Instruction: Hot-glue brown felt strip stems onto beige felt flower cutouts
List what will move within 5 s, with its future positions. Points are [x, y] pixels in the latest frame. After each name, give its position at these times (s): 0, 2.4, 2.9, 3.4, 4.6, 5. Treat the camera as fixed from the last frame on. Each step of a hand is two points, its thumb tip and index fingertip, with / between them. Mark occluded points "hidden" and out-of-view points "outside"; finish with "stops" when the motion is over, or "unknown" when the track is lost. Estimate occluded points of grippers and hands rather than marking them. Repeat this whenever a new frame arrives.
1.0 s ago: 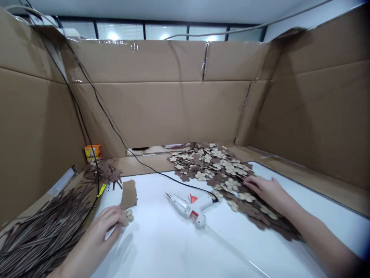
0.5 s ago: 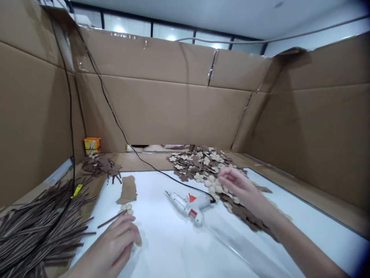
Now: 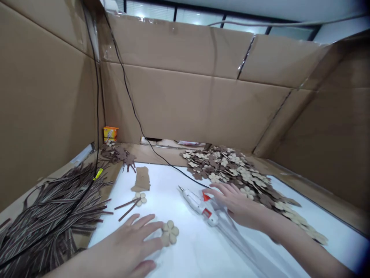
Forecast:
beige felt flower: [169, 232] [162, 217] stops
brown felt strip: hidden hidden hidden [90, 156] [152, 187] [155, 188]
left hand: [150, 262]/[174, 242] [85, 155]/[82, 160] [97, 189]/[91, 192] [92, 147]/[95, 154] [155, 184]/[154, 179] [158, 189]/[156, 198]

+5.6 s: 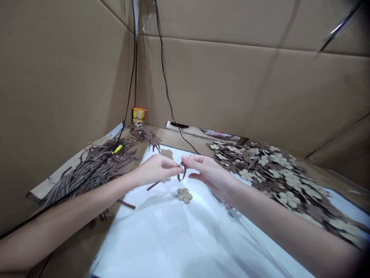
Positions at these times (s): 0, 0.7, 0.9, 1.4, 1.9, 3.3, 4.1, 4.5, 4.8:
left hand: [185, 171]/[178, 181] [184, 167]/[178, 179] [184, 166]/[179, 177] [185, 171]/[182, 181] [186, 170]/[184, 184] [188, 176]/[184, 181] [181, 166]/[183, 174] [184, 171]/[184, 175] [186, 178]/[184, 181]
right hand: [182, 158]/[184, 166] [177, 157]/[180, 165] [177, 155]/[179, 165] [181, 160]/[182, 172] [184, 160]/[185, 175] [177, 165]/[178, 169] [178, 166]/[179, 169] [177, 162]/[180, 169] [177, 159]/[181, 166]

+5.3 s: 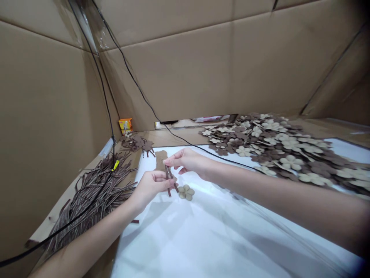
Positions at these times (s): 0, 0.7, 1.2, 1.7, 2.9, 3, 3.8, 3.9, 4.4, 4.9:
white hot glue gun: hidden hidden hidden hidden hidden [232, 179] [240, 197] [238, 205] [234, 207] [234, 207]
brown felt strip: [170, 178] [164, 174] [166, 175] [165, 176] [162, 172] [166, 172] [171, 189] [173, 190] [176, 188] [181, 199]
left hand: [178, 178]/[177, 182] [170, 168]/[169, 171] [165, 166]/[170, 169] [168, 166]/[168, 170] [165, 168]/[163, 176] [169, 169]/[166, 178] [174, 187]/[168, 194] [175, 189]/[170, 196] [174, 186]/[174, 191] [178, 196]/[178, 200]
right hand: [164, 163]/[168, 167] [162, 164]/[164, 168] [163, 163]/[163, 168] [162, 164]/[162, 168] [194, 154]/[187, 155] [226, 163]/[210, 158] [248, 184]/[225, 183] [244, 187]/[223, 189] [230, 190]/[222, 193] [230, 188]/[224, 193]

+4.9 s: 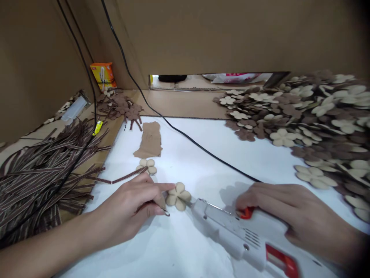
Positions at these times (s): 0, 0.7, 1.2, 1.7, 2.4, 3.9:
white hot glue gun: [254, 238] [258, 237] [258, 237] [262, 232] [280, 165] [257, 172]
beige felt flower: [178, 196] [179, 196] [179, 196] [179, 196] [178, 201] [176, 223]
brown felt strip: [166, 212] [167, 214] [167, 213] [167, 211] [166, 212] [150, 240]
left hand: [161, 204]/[160, 215] [162, 208]/[165, 216] [161, 207]/[163, 215] [164, 205]/[165, 214] [164, 208]/[166, 215] [153, 235]/[142, 253]
right hand: [254, 204]/[241, 210] [261, 202]/[244, 210] [260, 202]/[242, 208] [255, 215]/[240, 212] [286, 169]/[275, 158] [176, 220]/[186, 213]

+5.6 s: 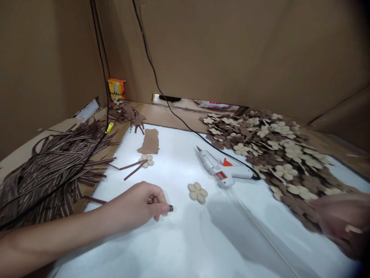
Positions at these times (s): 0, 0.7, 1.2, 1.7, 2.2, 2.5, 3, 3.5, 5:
beige felt flower: [197, 192] [196, 194] [190, 199] [186, 202] [188, 203] [188, 205] [188, 204] [189, 204] [187, 201]
brown felt strip: [170, 208] [167, 205] [176, 205] [179, 200] [183, 201] [184, 201] [186, 202] [186, 202] [182, 200]
left hand: [171, 206]/[164, 215] [168, 203]/[162, 211] [176, 203]/[170, 212] [179, 200]/[173, 206] [182, 199]/[176, 206] [183, 199]/[176, 207] [183, 200]/[176, 209] [185, 200]/[177, 210] [179, 198]/[171, 208]

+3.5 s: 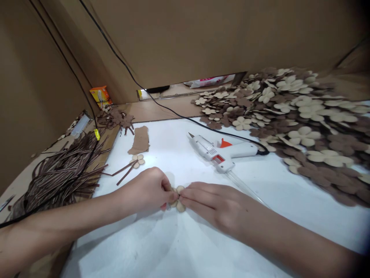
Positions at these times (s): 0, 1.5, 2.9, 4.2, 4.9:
brown felt strip: [177, 197] [173, 196] [164, 197] [174, 195] [174, 196]
left hand: [176, 195]/[170, 207] [170, 194]/[164, 206] [165, 186]/[161, 187] [163, 208]/[174, 200] [163, 204]/[174, 199]
right hand: [194, 205]/[179, 207] [191, 202]/[179, 199] [191, 205]/[176, 198] [191, 203]/[177, 201] [191, 204]/[176, 203]

